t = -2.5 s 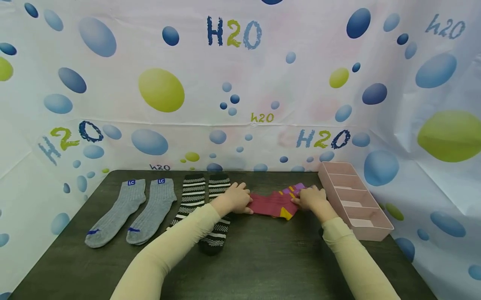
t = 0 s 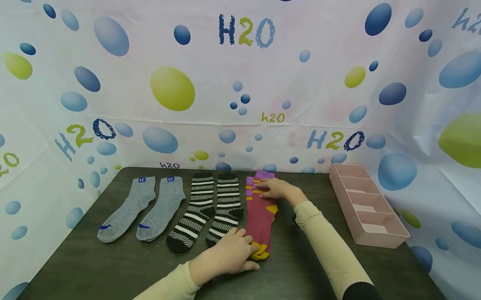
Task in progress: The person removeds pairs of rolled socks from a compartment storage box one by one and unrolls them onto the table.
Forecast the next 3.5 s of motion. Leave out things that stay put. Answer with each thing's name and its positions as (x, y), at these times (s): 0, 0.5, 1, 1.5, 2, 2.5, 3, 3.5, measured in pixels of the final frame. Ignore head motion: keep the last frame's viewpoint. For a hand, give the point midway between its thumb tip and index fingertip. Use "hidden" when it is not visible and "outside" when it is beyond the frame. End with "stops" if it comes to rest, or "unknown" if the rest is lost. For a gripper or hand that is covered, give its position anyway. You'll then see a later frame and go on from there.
maroon sock with purple and yellow stripes: (262, 213) (262, 214) (263, 215) (263, 214) (265, 210) (280, 205) (298, 212) (292, 214)
left hand: (258, 261) (254, 249) (252, 252) (256, 244) (261, 237) (281, 239) (303, 250) (296, 259)
right hand: (257, 190) (266, 179) (266, 181) (266, 179) (269, 174) (283, 171) (296, 176) (288, 182)

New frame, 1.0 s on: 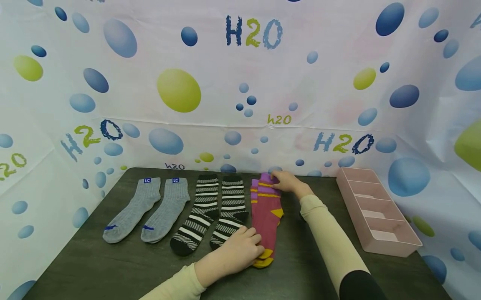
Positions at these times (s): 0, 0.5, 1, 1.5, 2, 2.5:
maroon sock with purple and yellow stripes: (268, 218) (268, 218) (270, 213) (286, 209) (304, 216) (297, 218)
left hand: (257, 257) (261, 249) (266, 242) (287, 244) (309, 257) (302, 265)
right hand: (271, 184) (271, 182) (275, 177) (289, 174) (302, 179) (294, 185)

